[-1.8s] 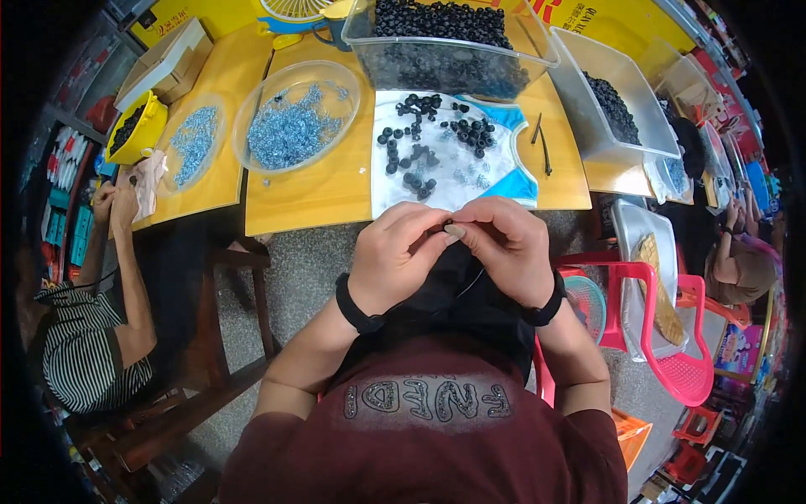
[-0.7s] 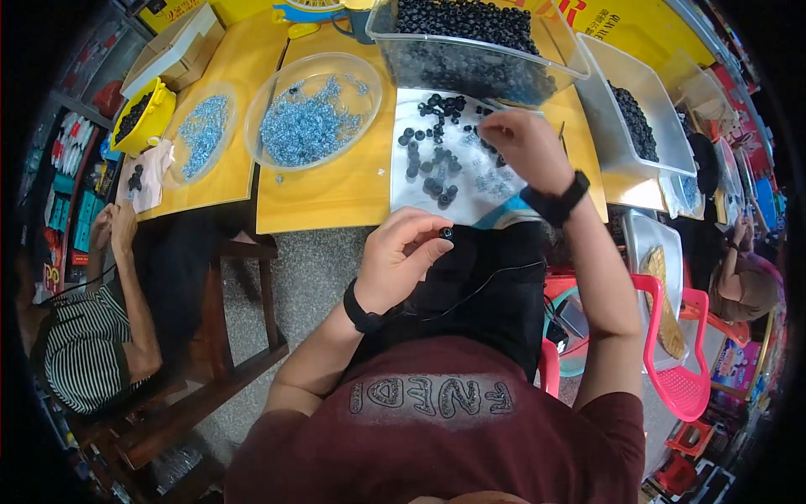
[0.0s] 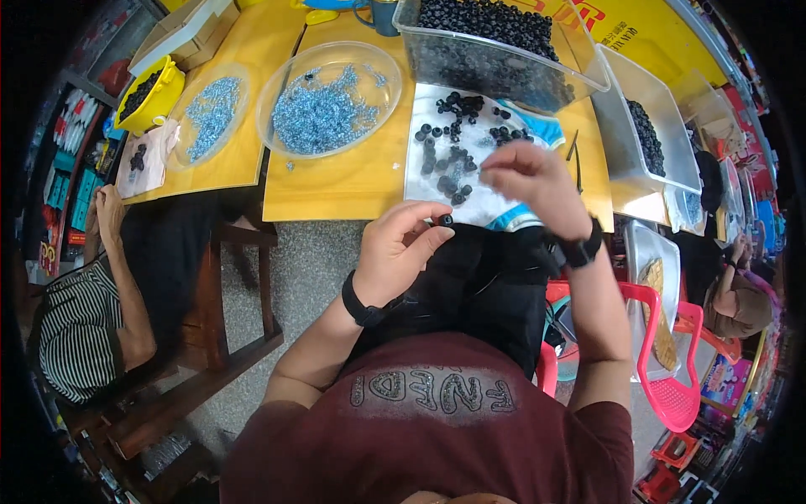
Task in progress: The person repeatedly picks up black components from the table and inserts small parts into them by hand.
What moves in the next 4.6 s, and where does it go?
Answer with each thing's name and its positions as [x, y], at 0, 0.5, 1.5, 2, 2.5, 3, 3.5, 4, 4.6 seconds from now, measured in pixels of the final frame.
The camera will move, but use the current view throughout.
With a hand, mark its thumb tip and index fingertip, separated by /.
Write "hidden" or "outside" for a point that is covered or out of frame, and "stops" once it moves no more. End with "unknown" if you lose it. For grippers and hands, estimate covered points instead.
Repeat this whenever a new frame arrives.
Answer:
black round plastic cap: [446, 220] [481, 243] [479, 251] [482, 251] hidden hidden hidden hidden hidden
left hand: [445, 236]/[445, 213] [475, 252]/[481, 231] [479, 259]/[485, 239] [483, 263]/[490, 242] [475, 247]/[478, 225] [467, 242]/[468, 221] [464, 236]/[465, 219] stops
right hand: [489, 174]/[485, 172] [496, 247]/[490, 235] [489, 242]/[481, 253] [498, 243]/[487, 251] [651, 148]/[657, 141] [512, 116]/[506, 112] [502, 152]/[499, 140] [499, 191]/[494, 180] [484, 204]/[483, 192]

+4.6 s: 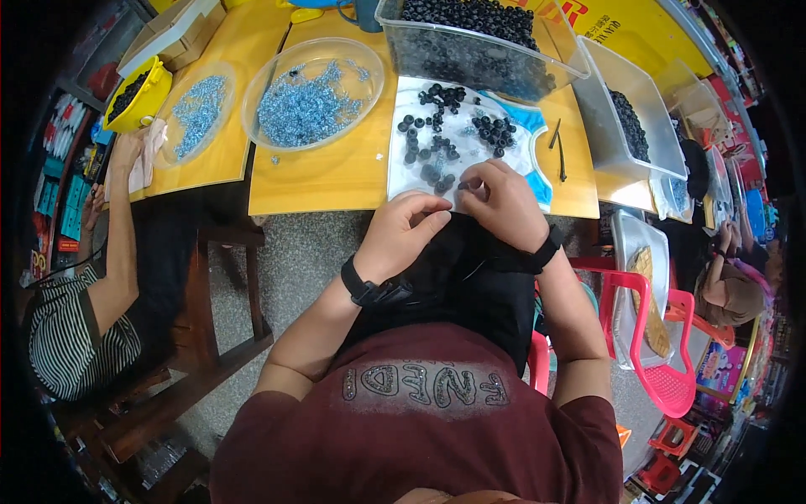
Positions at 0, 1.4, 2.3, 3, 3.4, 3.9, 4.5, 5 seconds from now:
black round plastic cap: hidden hidden hidden [463, 206] [462, 222] [449, 214] [450, 219] [454, 225]
left hand: [445, 218]/[446, 209] [448, 218]/[451, 211] [443, 217]/[445, 214] [449, 218]/[454, 214] [455, 234]/[463, 226] [451, 227]/[453, 209] [454, 230]/[454, 212] [455, 236]/[457, 216]

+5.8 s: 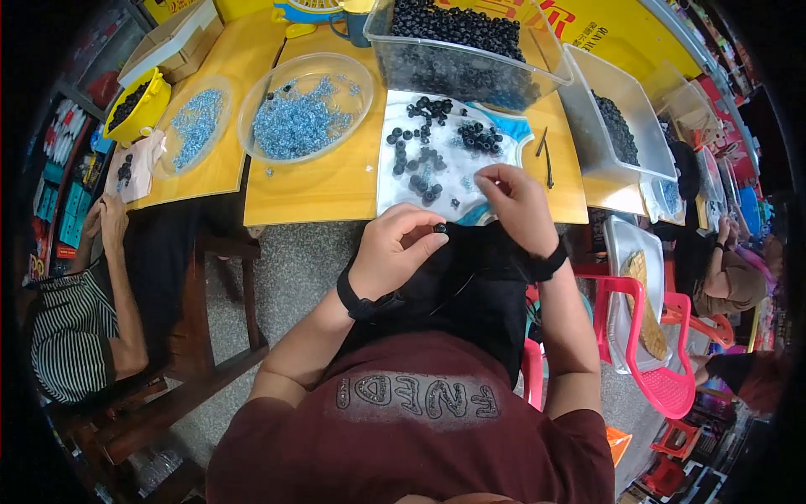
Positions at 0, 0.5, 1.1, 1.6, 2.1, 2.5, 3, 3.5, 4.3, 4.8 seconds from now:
left hand: [441, 238]/[441, 223] [441, 237]/[437, 221] [437, 231]/[435, 213] [434, 228]/[430, 209] [436, 237]/[440, 217] [442, 245]/[446, 225] [441, 239]/[443, 221] [441, 234]/[441, 222] [434, 226]/[436, 205] [434, 231]/[439, 215]
right hand: [480, 180]/[478, 177] [445, 160]/[439, 152] [458, 163]/[459, 161] [444, 222]/[439, 213] [455, 226]/[446, 223] [450, 231]/[440, 244] [592, 143]/[583, 142] [511, 132]/[507, 119] [443, 216]/[436, 226] [485, 182]/[480, 180]

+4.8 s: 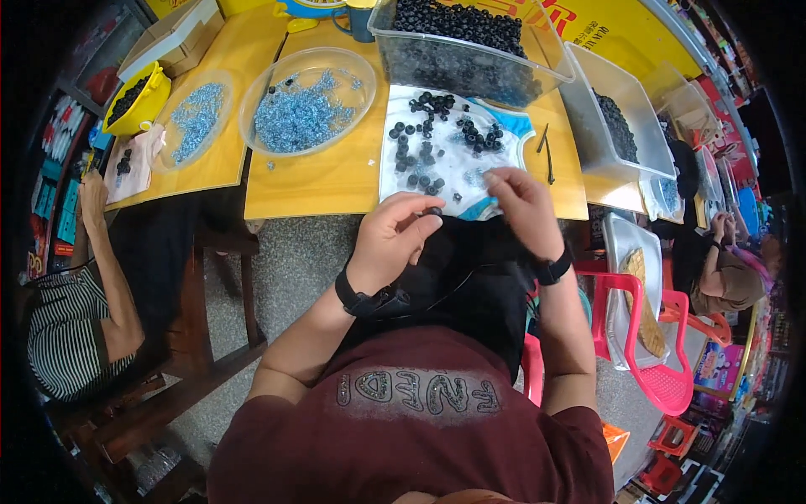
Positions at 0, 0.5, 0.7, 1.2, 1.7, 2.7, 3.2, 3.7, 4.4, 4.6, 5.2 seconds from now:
left hand: [436, 225]/[441, 209] [430, 215]/[437, 198] [436, 219]/[442, 199] [439, 223]/[444, 205] [439, 225]/[444, 208] [430, 213]/[432, 204] [424, 212]/[426, 201] [423, 216]/[424, 205] [433, 220]/[440, 206] [437, 227]/[441, 209] [439, 227]/[442, 213]
right hand: [487, 177]/[482, 175] [447, 208]/[432, 210] [455, 209]/[442, 205] [457, 215]/[448, 213] [455, 215]/[444, 211] [485, 187]/[485, 178] [464, 467]/[448, 457] outside/[631, 492] [578, 197]/[558, 196] [526, 154]/[522, 147] [500, 154]/[490, 144]

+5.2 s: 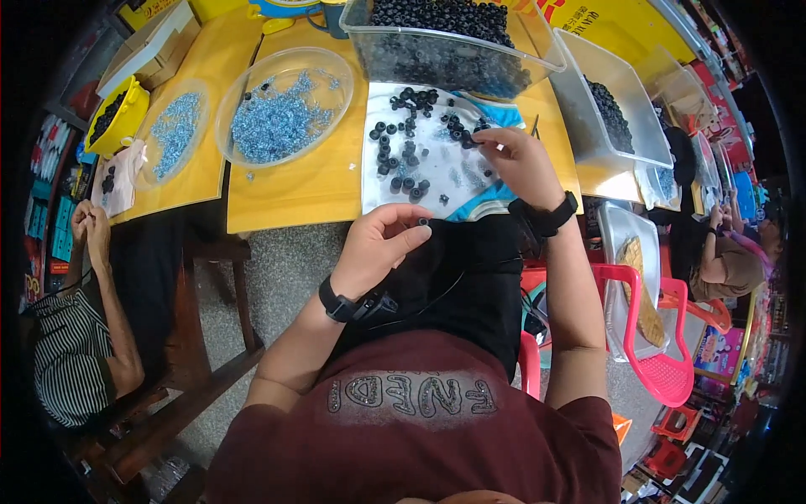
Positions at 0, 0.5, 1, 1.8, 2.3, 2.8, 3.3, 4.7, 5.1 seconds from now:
small translucent blue insert: hidden hidden hidden [459, 148] [437, 211] [428, 223] hidden hidden hidden
right hand: [487, 149]/[476, 139] [473, 172]/[467, 162] [499, 148]/[493, 138] [467, 156]/[463, 149] [450, 215]/[442, 206] [442, 225]/[432, 217] [449, 221]/[437, 213] [440, 239]/[441, 230] [446, 230]/[435, 241]

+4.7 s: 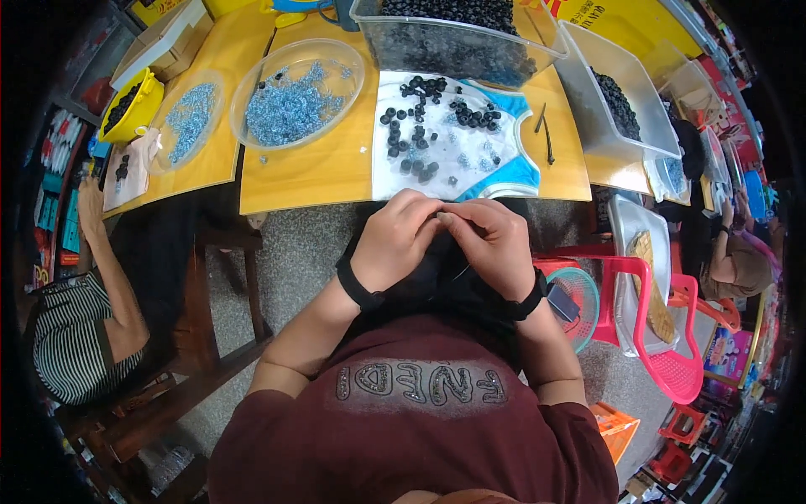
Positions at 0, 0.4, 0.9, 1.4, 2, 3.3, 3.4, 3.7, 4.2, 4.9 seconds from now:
small dark plastic insert: [452, 180] [452, 180] [449, 192] [446, 205] hidden hidden hidden hidden hidden hidden
black round plastic cap: [436, 215] [441, 215] [433, 199] [439, 205] [440, 210] hidden hidden hidden hidden hidden
left hand: [438, 224]/[441, 206] [441, 223]/[445, 202] [433, 208]/[434, 191] [436, 215]/[438, 193] [438, 220]/[441, 200] [445, 226]/[448, 207] [444, 224]/[445, 205] [446, 219]/[444, 204] [438, 216]/[436, 203] [436, 214]/[436, 199]
right hand: [449, 219]/[451, 211] [455, 210]/[444, 223] [462, 185]/[459, 174] [454, 205]/[452, 199] [452, 212]/[449, 206] [493, 187]/[483, 193] [570, 141]/[559, 144] [610, 102]/[619, 91] [471, 120]/[462, 107] [467, 123]/[467, 114]

